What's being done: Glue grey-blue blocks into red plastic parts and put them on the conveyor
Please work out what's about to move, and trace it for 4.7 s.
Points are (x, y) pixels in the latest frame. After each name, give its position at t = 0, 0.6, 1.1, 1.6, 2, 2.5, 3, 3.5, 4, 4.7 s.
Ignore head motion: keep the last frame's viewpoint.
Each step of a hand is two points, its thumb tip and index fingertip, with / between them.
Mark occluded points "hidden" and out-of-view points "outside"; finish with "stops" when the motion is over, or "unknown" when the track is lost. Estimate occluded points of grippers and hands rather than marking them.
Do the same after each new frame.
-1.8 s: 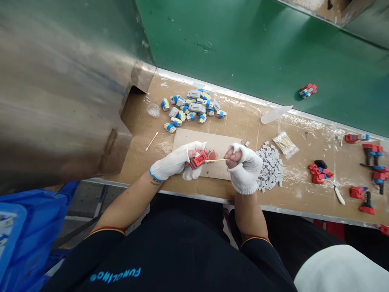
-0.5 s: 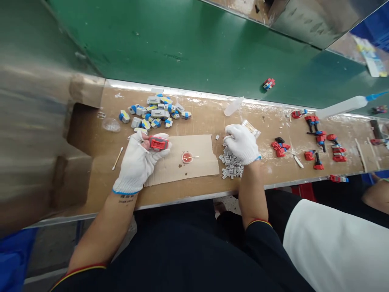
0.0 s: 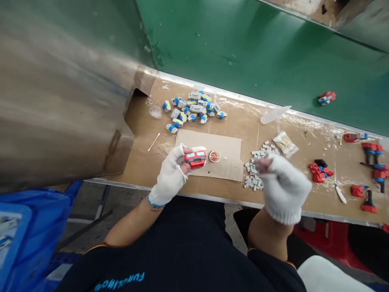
red plastic part: (195, 160) (196, 180) (199, 182) (200, 186) (187, 174) (194, 156) (194, 155) (195, 156) (197, 160) (197, 161)
cotton swab: (221, 158) (221, 158) (221, 158) (221, 158) (221, 158) (219, 156) (219, 155) (226, 155) (206, 162) (217, 162)
small grey plastic piece: (257, 164) (202, 187) (201, 189) (199, 193) (191, 169) (197, 152) (198, 152) hidden hidden hidden
left hand: (192, 162)/(191, 152) (198, 195)/(194, 193) (203, 197)/(202, 185) (201, 198)/(208, 183) (190, 180)/(186, 173) (192, 163)/(190, 155) (192, 161)/(191, 155) (194, 166)/(194, 157) (196, 171)/(196, 162) (195, 173)/(198, 161)
right hand: (256, 163)/(252, 162) (201, 187)/(206, 186) (198, 186)/(206, 194) (199, 192)/(198, 199) (248, 153)/(244, 158) (226, 158)/(226, 165) (223, 152)/(225, 159) (228, 153)/(233, 161) (208, 158)/(210, 166) (221, 161)/(227, 169)

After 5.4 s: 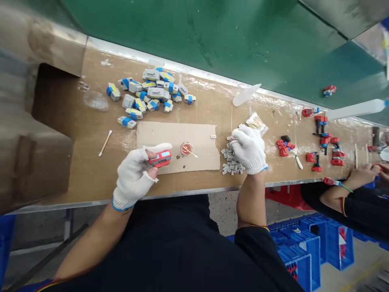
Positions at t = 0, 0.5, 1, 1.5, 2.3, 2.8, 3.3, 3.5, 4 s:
red plastic part: (160, 159) (166, 170) (172, 184) (174, 185) (173, 195) (168, 191) (173, 205) (174, 211) (177, 214)
small grey plastic piece: hidden hidden (179, 189) (177, 191) (173, 203) hidden hidden hidden hidden
left hand: (160, 169)/(155, 157) (167, 182)/(164, 170) (176, 196)/(175, 198) (181, 198)/(185, 188) (178, 207)/(182, 192) (166, 194)/(161, 186) (156, 218)/(173, 195) (170, 235)/(172, 208) (176, 235)/(174, 215)
right hand: (232, 139)/(228, 141) (226, 155)/(227, 164) (177, 188)/(182, 192) (173, 189)/(179, 195) (172, 201)/(176, 188) (167, 203)/(169, 199) (172, 220)/(181, 201) (170, 230)/(182, 206) (172, 241)/(183, 214)

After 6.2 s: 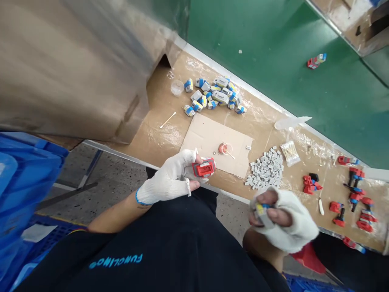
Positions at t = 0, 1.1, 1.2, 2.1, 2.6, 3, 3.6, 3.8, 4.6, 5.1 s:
red plastic part: (204, 168) (199, 161) (198, 158) (215, 128) (216, 133) (221, 142) (221, 144) stops
cotton swab: (229, 153) (229, 153) (229, 153) (229, 150) (236, 147) (241, 145) (233, 146) (233, 146) (237, 146) (238, 145)
grey-blue block with yellow stripes: (262, 213) (256, 158) (255, 149) (260, 124) stops
left hand: (203, 190)/(202, 167) (199, 168)/(196, 158) (198, 166)/(195, 155) (217, 131)/(212, 124) (211, 142)/(217, 131) (214, 148)/(224, 141) (213, 150)/(225, 141) (214, 149)/(224, 143) (213, 151)/(223, 139) (213, 152)/(221, 141)
right hand: (243, 210)/(253, 207) (250, 160)/(251, 159) (252, 154)/(252, 152) (234, 155)/(231, 162) (235, 149)/(240, 155) (242, 146)/(251, 158) (232, 147)/(242, 157) (232, 148)/(242, 157) (236, 147)/(246, 158) (236, 146)/(245, 157)

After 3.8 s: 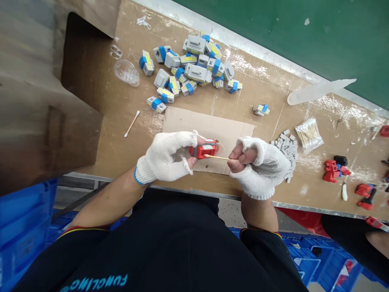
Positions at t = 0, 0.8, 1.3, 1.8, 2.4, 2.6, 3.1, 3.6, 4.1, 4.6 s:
cotton swab: (218, 157) (224, 157) (224, 156) (220, 155) (224, 156) (227, 157) (220, 158) (225, 158) (220, 164) (219, 164)
left hand: (196, 158)/(208, 149) (195, 159)/(206, 144) (196, 161)/(205, 145) (200, 163)/(205, 145) (196, 160)/(202, 142) (197, 162)/(202, 144) (198, 165)/(203, 148) (198, 165)/(202, 148) (198, 163)/(204, 147) (200, 163)/(206, 149)
right hand: (218, 158)/(233, 169) (223, 156)/(238, 171) (223, 156)/(237, 170) (216, 154)/(225, 166) (217, 154)/(234, 173) (220, 156)/(238, 174) (216, 157)/(228, 169) (222, 155)/(238, 172) (215, 166)/(236, 181) (213, 167)/(233, 179)

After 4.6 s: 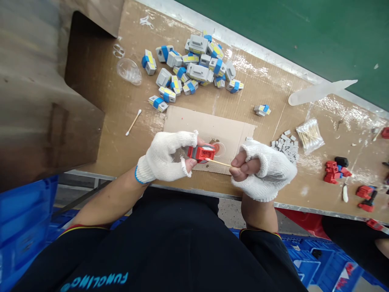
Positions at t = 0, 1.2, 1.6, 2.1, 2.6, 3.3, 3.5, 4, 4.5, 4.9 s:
red plastic part: (202, 153) (200, 153) (201, 152) (201, 153) (202, 154) (198, 152) (188, 151) (174, 163) (181, 195) (176, 207)
grey-blue block with yellow stripes: (263, 110) (263, 110) (263, 110) (263, 110) (263, 110) (263, 110) (263, 110) (266, 113) (322, 217) (210, 243)
left hand: (200, 163)/(207, 149) (197, 163)/(202, 147) (199, 163)/(205, 149) (199, 163)/(206, 150) (198, 162)/(205, 148) (194, 161)/(198, 145) (183, 161)/(184, 143) (166, 171)/(168, 154) (169, 200)/(181, 181) (163, 196)/(186, 183)
right hand: (213, 166)/(233, 179) (218, 164)/(237, 180) (221, 162)/(242, 180) (216, 162)/(237, 177) (211, 166)/(232, 179) (223, 158)/(227, 169) (236, 163)/(236, 160) (267, 115)/(259, 111) (284, 175)/(304, 177) (208, 219)/(217, 227)

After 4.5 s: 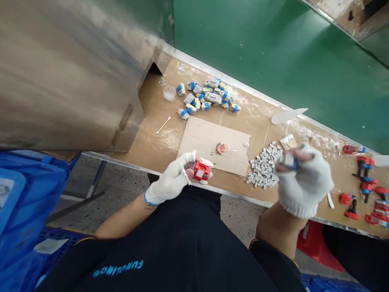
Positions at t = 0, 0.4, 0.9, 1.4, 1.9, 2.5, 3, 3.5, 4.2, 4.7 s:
red plastic part: (202, 170) (199, 177) (201, 177) (206, 175) (205, 175) (206, 186) (215, 202) (213, 208) (210, 215) (208, 222)
grey-blue block with yellow stripes: (288, 161) (228, 187) (225, 180) (229, 178) (218, 179) (215, 181) (222, 191) (220, 193) (216, 199) (216, 202)
left hand: (196, 169)/(200, 163) (194, 163)/(204, 164) (195, 164)/(201, 168) (201, 179)/(206, 161) (203, 187)/(207, 166) (210, 194)/(214, 170) (215, 221)/(219, 188) (211, 227)/(211, 200) (210, 231)/(214, 207) (207, 239)/(213, 205)
right hand: (272, 159)/(282, 156) (220, 192)/(228, 194) (220, 186)/(227, 186) (224, 184)/(229, 186) (215, 183)/(215, 173) (199, 208)/(207, 176) (200, 215)/(212, 183) (202, 220)/(213, 188) (187, 216)/(202, 188) (289, 145)/(294, 136)

